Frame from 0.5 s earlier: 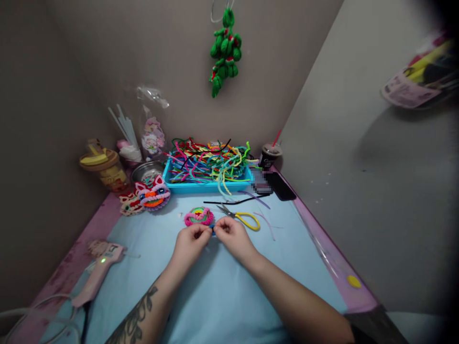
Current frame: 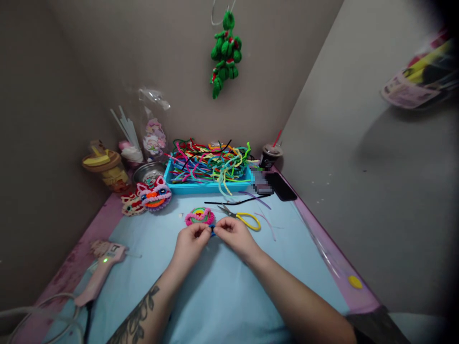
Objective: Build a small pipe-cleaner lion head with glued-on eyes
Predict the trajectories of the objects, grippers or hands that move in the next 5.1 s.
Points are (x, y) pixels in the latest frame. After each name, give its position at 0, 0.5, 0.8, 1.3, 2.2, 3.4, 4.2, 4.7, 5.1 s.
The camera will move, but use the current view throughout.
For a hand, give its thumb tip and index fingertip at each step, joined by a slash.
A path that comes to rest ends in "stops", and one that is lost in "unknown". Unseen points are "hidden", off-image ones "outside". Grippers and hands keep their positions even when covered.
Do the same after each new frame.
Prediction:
blue and black coiled pipe-cleaner eye: (212, 228) (215, 226) (213, 227) (213, 225) (214, 228) (211, 224) (111, 272) (79, 283) (79, 280)
pink hot glue gun: (102, 267) (102, 267) (102, 267) (102, 267) (102, 267) (102, 267) (102, 267) (102, 267) (127, 253)
left hand: (211, 230)/(211, 237) (215, 229)/(213, 234) (214, 230)/(211, 237) (213, 227)/(210, 233) (212, 229)/(211, 235) (207, 227)/(207, 231) (106, 280)/(110, 279) (72, 294)/(77, 289) (73, 287)/(80, 285)
right hand: (214, 229)/(217, 231) (217, 226)/(223, 230) (214, 228)/(220, 231) (215, 224)/(219, 228) (216, 232)/(218, 234) (225, 216)/(223, 219) (217, 225)/(217, 230) (113, 293)/(119, 282) unknown

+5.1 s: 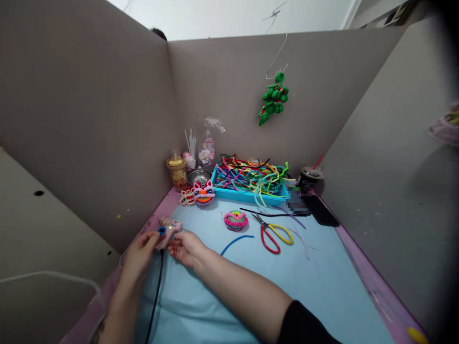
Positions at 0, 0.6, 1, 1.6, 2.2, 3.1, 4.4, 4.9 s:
blue and black coiled pipe-cleaner eye: (162, 231) (172, 220) (228, 207) (230, 214) (228, 213) (227, 212) (200, 193) (253, 224)
pink hot glue gun: (188, 224) (218, 216) (263, 215) (258, 222) (255, 228) (254, 229) (258, 217) (166, 223)
left hand: (161, 233)/(160, 236) (173, 222)/(172, 223) (228, 209)/(227, 213) (228, 215)/(227, 218) (227, 214)/(225, 217) (226, 213)/(224, 217) (200, 196)/(199, 199) (249, 224)/(246, 231)

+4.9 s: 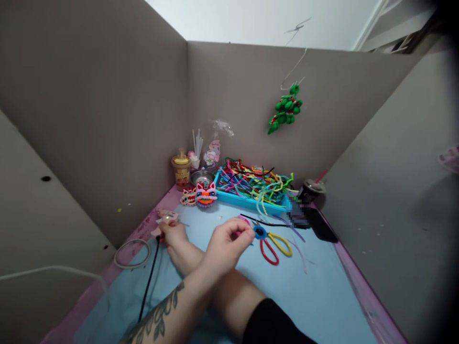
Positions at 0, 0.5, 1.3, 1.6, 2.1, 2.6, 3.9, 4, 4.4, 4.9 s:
blue and black coiled pipe-cleaner eye: (260, 232) (247, 219) (224, 207) (226, 203) (226, 223) stops
unfinished pink pipe-cleaner lion head: (245, 222) (245, 222) (233, 224) (236, 223) stops
left hand: (256, 231)/(251, 239) (242, 218)/(241, 224) (223, 209)/(222, 212) (224, 205)/(223, 207) (226, 223)/(223, 227) (227, 224)/(224, 229) (225, 222)/(224, 226) (225, 222)/(224, 225) (225, 223)/(224, 227) (224, 224)/(228, 223)
right hand: (160, 220)/(160, 225) (214, 228)/(210, 232) (238, 243)/(237, 225) (235, 236)/(237, 217) (241, 233)/(241, 221) (236, 239)/(231, 227) stops

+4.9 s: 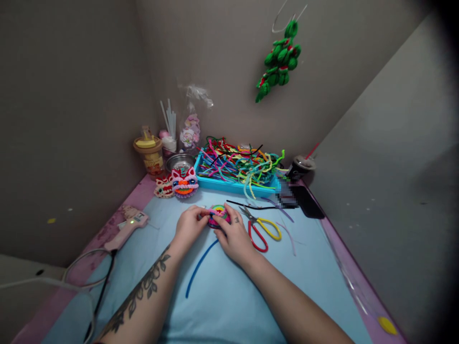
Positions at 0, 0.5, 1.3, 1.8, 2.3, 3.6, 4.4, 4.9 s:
right hand: (219, 230)/(213, 218) (220, 229)/(215, 216) (219, 230)/(214, 217) (222, 228)/(217, 215) (232, 224)/(229, 209) (229, 227)/(226, 212) stops

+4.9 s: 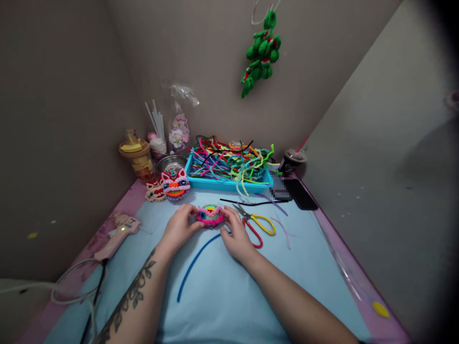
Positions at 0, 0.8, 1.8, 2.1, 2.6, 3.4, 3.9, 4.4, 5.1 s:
black pipe cleaner: (251, 204) (254, 202) (221, 219) (209, 208) (159, 194) (137, 203) (175, 229) (183, 227) (192, 226)
purple pipe-cleaner scraps: (276, 205) (276, 205) (239, 203) (242, 203) (255, 200) (210, 166) hidden hidden hidden
right hand: (224, 230)/(218, 212) (246, 212)/(242, 214) (238, 217)/(233, 220) (238, 217)/(230, 215) (255, 208)/(262, 197) (215, 164)/(221, 160) (236, 207)/(237, 204) (230, 227)/(225, 224) (232, 223)/(233, 226)

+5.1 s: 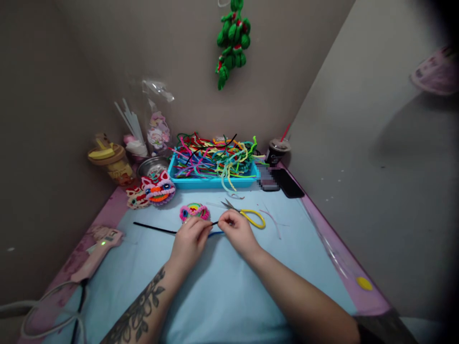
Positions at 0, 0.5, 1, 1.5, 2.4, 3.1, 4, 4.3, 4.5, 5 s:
black pipe cleaner: (176, 232) (172, 236) (171, 237) (175, 239) (175, 241) (174, 239) (176, 244) stops
right hand: (219, 222)/(220, 226) (220, 222)/(215, 218) (219, 224)/(216, 228) (224, 219)/(222, 223) (218, 220)/(218, 216) (222, 222)/(217, 227) (217, 219)/(217, 218) (222, 223)/(215, 220) (220, 225)/(213, 228) (219, 224)/(218, 228)

